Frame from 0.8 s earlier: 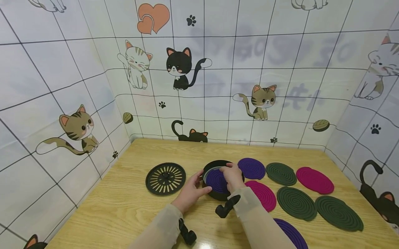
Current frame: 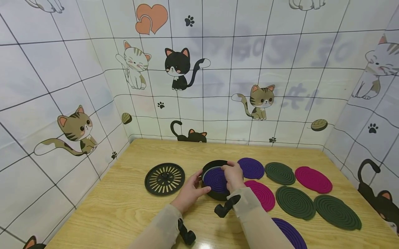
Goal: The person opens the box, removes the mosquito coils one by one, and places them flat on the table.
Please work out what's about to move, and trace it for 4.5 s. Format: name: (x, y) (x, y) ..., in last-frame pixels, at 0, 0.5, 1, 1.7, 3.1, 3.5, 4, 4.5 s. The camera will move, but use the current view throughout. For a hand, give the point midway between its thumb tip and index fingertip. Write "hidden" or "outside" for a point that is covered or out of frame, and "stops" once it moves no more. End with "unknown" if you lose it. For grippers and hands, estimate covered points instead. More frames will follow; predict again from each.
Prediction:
purple mosquito coil: (216, 180) (217, 179) (217, 178) (217, 177) (218, 175) (222, 172) (229, 170) (244, 174)
right hand: (228, 164) (230, 165) (229, 166) (226, 167) (229, 167) (233, 165) (239, 162) (251, 166)

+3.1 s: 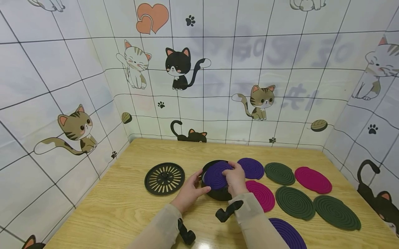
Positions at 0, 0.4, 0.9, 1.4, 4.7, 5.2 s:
purple mosquito coil: (218, 175) (222, 172) (228, 170) (244, 174) (327, 236) (325, 238)
right hand: (229, 167) (233, 165) (239, 162) (251, 166) (335, 226) (337, 226)

